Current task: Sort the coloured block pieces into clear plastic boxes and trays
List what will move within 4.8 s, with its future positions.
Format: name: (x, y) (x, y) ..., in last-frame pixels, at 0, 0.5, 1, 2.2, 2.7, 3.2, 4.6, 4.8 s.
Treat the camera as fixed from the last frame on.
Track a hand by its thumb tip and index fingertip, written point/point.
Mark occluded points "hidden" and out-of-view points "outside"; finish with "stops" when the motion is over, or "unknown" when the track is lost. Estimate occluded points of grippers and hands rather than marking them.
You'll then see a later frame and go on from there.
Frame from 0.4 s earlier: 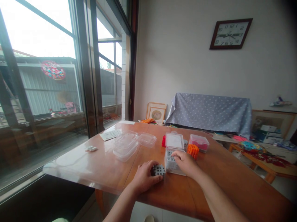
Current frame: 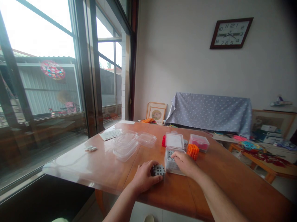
grey lattice block piece: hidden hidden (159, 168) (162, 163) (173, 154) (171, 156) hidden hidden
right hand: (176, 157)/(171, 159) (176, 153)/(172, 154) (160, 170)/(160, 166) (165, 161)/(164, 158) (178, 152)/(175, 152) (176, 157)/(171, 158) (188, 177)/(184, 176) (186, 179)/(181, 178)

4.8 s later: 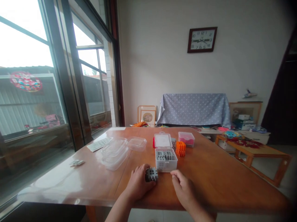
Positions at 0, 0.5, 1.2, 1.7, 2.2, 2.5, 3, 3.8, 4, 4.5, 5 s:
stack of grey block pieces: (151, 175) (170, 179) (169, 180) (170, 180) (170, 180) (170, 180) (170, 181) (169, 181) stops
grey lattice block piece: hidden hidden (171, 176) (177, 168) (170, 154) (169, 156) (169, 156) hidden hidden hidden hidden
left hand: (153, 186)/(151, 170) (169, 191)/(166, 172) (172, 188)/(168, 174) (172, 190)/(168, 176) stops
right hand: (174, 176)/(171, 176) (178, 172)/(174, 173) (172, 179)/(172, 173) (183, 166)/(183, 165) (175, 153)/(173, 152) (174, 156)/(172, 154) (175, 158)/(172, 158) (172, 173)/(173, 174) (171, 179)/(172, 179) (173, 180)/(173, 180) (173, 180)/(177, 179)

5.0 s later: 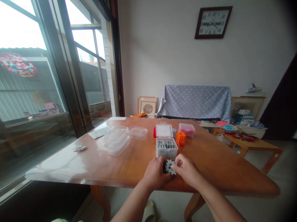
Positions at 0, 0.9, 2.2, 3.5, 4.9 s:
grey lattice block piece: (171, 166) (170, 144) stops
right hand: (173, 166)/(176, 165) (175, 144)/(172, 143) (178, 146)/(175, 146) (176, 141)/(173, 139) (176, 146)/(173, 148)

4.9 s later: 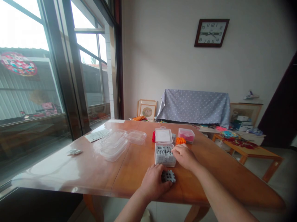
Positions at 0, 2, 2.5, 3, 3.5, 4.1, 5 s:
grey lattice block piece: hidden (176, 162) (171, 149) (169, 151) (169, 151) hidden hidden
grey lattice block piece: hidden hidden hidden hidden hidden (170, 175) (170, 145)
right hand: (175, 152)/(173, 155) (180, 158)/(179, 157) (175, 147)/(173, 147) (175, 151)/(171, 151) (176, 152)/(171, 152) (173, 171)/(172, 171) (174, 144)/(172, 143)

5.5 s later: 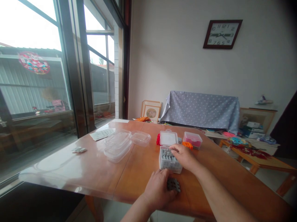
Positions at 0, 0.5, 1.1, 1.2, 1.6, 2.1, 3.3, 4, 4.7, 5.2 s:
grey lattice block piece: (173, 185) (173, 184) (174, 186) (174, 186) (176, 182) (178, 151) (175, 154) hidden hidden hidden
left hand: (174, 195)/(172, 181) (174, 195)/(173, 180) (172, 195)/(173, 179) (171, 194)/(174, 178) (171, 190)/(171, 172) (164, 184)/(167, 175) (165, 183)/(168, 176) (164, 178)/(163, 162) (167, 177)/(160, 159) (168, 177)/(161, 159)
right hand: (173, 151)/(169, 150) (171, 154)/(167, 155) (178, 172)/(176, 175) (178, 178)/(174, 178) (180, 178)/(181, 179) (183, 150)/(183, 150) (183, 157)/(177, 155) (184, 146)/(181, 143) (180, 137)/(178, 137) (179, 149)/(177, 147)

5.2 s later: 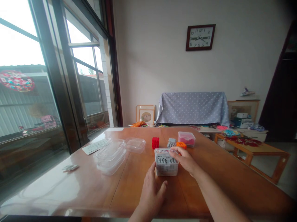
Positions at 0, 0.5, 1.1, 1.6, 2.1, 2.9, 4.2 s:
clear plastic box with hinged lid: (166, 162) (167, 162) (167, 161) (167, 159) (167, 160) (166, 161) (174, 155)
left hand: (163, 183)/(156, 164) (162, 179)/(154, 162) (163, 168)/(161, 156) (162, 167)/(162, 157) (162, 166)/(158, 154) (157, 159)/(160, 158) (163, 153)/(164, 151)
right hand: (171, 152)/(170, 150) (172, 162)/(171, 155) (172, 167)/(172, 155) (172, 166)/(172, 155) (174, 166)/(177, 152) (176, 161)/(171, 157) (186, 152)/(183, 147)

